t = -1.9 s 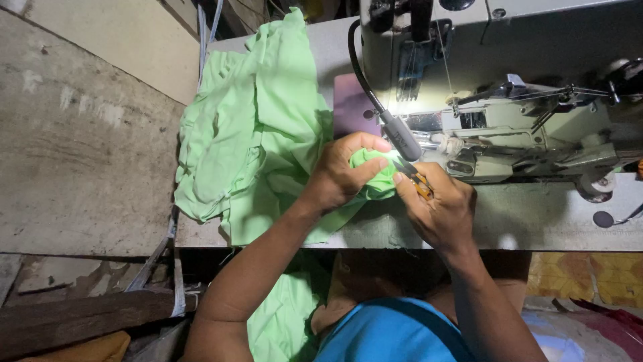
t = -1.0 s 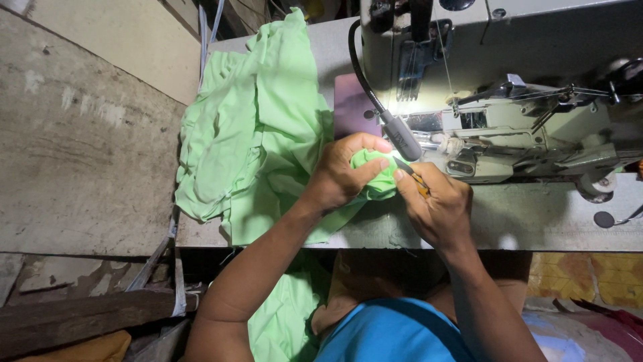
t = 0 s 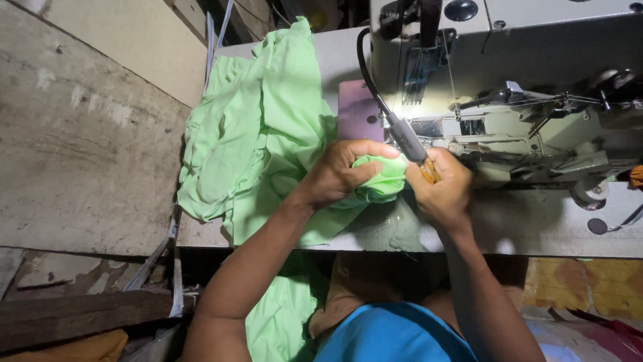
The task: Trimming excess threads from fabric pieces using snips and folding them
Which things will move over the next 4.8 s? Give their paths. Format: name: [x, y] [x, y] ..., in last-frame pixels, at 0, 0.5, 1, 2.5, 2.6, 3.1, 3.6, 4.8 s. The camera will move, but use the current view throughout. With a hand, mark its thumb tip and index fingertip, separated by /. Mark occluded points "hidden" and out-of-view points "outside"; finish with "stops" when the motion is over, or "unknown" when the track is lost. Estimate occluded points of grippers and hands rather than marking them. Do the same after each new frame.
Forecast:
orange-handled thread snips: [428, 169] [423, 186] [424, 183] [436, 192] [433, 189] [431, 186] [437, 181] [446, 179]
left hand: [381, 163]/[396, 153] [382, 163]/[398, 149] [383, 164]/[399, 151] [395, 176]/[399, 160] [396, 176]/[400, 160] [397, 176]/[401, 161] [396, 173]/[401, 162] [375, 175]/[382, 152]
right hand: [410, 164]/[413, 164] [410, 180]/[413, 177] [410, 174]/[413, 172] [412, 186]/[417, 189] [411, 187]/[415, 180] [405, 177]/[410, 169] [416, 183]/[413, 180] [421, 172]/[420, 174]

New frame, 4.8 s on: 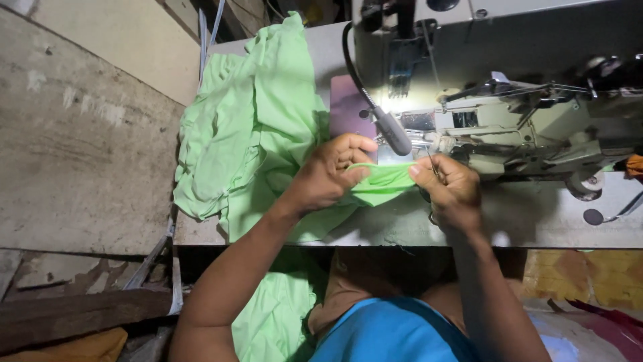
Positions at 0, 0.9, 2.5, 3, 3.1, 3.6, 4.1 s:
orange-handled thread snips: [436, 172] [442, 169] [437, 207] [460, 224] stops
light green garment: [291, 179] [288, 186] hidden [189, 187] [206, 192] [272, 199] [293, 222]
left hand: [367, 170]/[373, 147] [373, 172]/[379, 162] unknown
right hand: [413, 166]/[412, 168] [417, 163]/[421, 164] [411, 208]/[414, 195] [327, 227]/[327, 223] [327, 207]/[318, 202] [356, 245]/[353, 235] [370, 225]/[368, 218]

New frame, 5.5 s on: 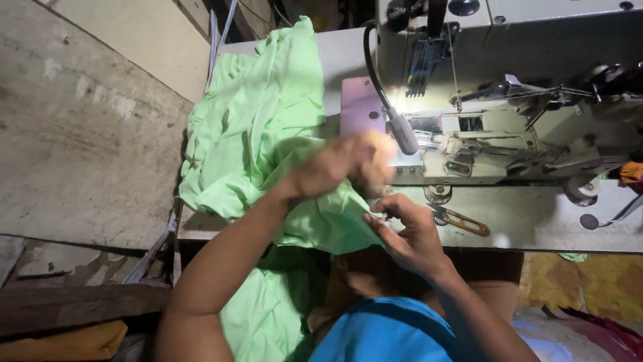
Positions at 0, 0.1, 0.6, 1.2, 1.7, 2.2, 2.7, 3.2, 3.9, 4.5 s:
light green garment: [316, 206] [318, 221] [294, 164] [304, 163] [297, 166] [294, 167] [297, 161] [288, 165] [280, 166] [281, 164]
left hand: [372, 150]/[376, 175] [356, 193]/[355, 209] [257, 107]/[261, 74] [387, 172]/[385, 171] [380, 201]/[371, 189] [334, 199]/[336, 191] [335, 183]/[338, 190] [360, 176]/[360, 186] [345, 169]/[349, 179] [348, 176]/[348, 188]
right hand: [371, 220]/[373, 212] [379, 224]/[381, 218] [401, 193]/[408, 191] [397, 184]/[403, 184] [389, 197]/[382, 201] [399, 197]/[386, 195] [403, 190]/[394, 195] [388, 210]/[389, 175] [391, 190]/[376, 195] [378, 202]/[377, 214]

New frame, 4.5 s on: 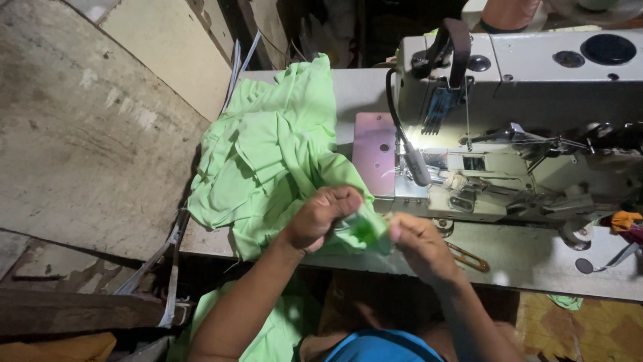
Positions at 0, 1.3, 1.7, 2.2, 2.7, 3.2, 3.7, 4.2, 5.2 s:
light green garment: [301, 183] [299, 182] [298, 183] [300, 185] [301, 184] [298, 182] [297, 176] [295, 178] [316, 174]
left hand: [364, 199]/[363, 210] [353, 217]/[363, 208] [356, 228]/[360, 215] [351, 214]/[363, 216] [350, 214]/[362, 211] [343, 212]/[347, 201] [354, 171]/[360, 171] [363, 178]/[364, 178] [395, 142]/[395, 134]
right hand: [389, 227]/[387, 238] [414, 211]/[413, 200] [398, 225]/[397, 214] [397, 224]/[391, 209] [395, 215]/[391, 203] [402, 209]/[394, 201] [386, 219]/[373, 219] [377, 227]/[365, 205] [414, 207]/[412, 197]

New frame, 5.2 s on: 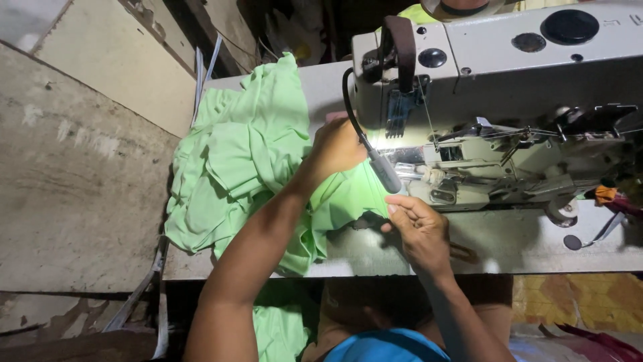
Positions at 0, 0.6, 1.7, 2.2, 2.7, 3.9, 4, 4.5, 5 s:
light green garment: [286, 186] [282, 185] [279, 184] [275, 193] [262, 188] [271, 196] stops
left hand: [364, 143]/[365, 133] [366, 141]/[368, 130] [365, 145]/[360, 138] [310, 208]/[321, 185] [316, 174]/[331, 169] [349, 180]/[376, 187] [352, 183]/[369, 187] [353, 190]/[371, 183] [351, 176]/[365, 174]
right hand: [391, 208]/[388, 198] [390, 204]/[386, 192] [387, 203]/[378, 192] [368, 197]/[373, 194] [361, 212]/[362, 208] [363, 213]/[363, 214] stops

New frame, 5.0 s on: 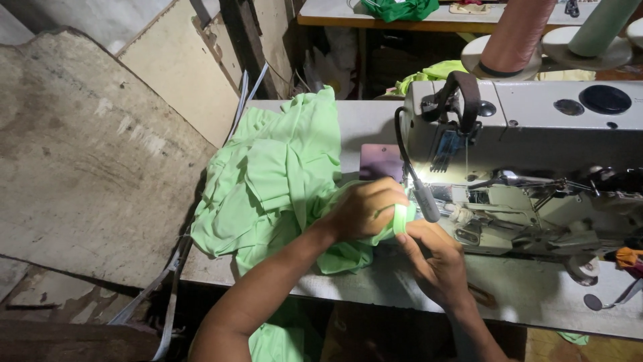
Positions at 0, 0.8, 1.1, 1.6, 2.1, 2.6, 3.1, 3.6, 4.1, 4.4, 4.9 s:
light green garment: [311, 211] [308, 214] [305, 216] stops
left hand: [390, 203]/[404, 203] [391, 204]/[392, 199] [384, 209]/[385, 209] [340, 225]/[353, 214] [379, 208]/[389, 207] [395, 210]/[402, 212] [392, 212]/[406, 211] [393, 212]/[410, 209] [387, 199]/[400, 193] [392, 199]/[399, 192] [391, 206]/[406, 205]
right hand: [402, 236]/[400, 239] [406, 227]/[405, 222] [405, 228]/[402, 217] [419, 231]/[421, 233] [407, 236]/[406, 229] [403, 241]/[407, 236] [405, 237]/[405, 234] [404, 237]/[404, 233] [408, 232]/[409, 219] [407, 228]/[410, 213] [409, 232]/[406, 222]

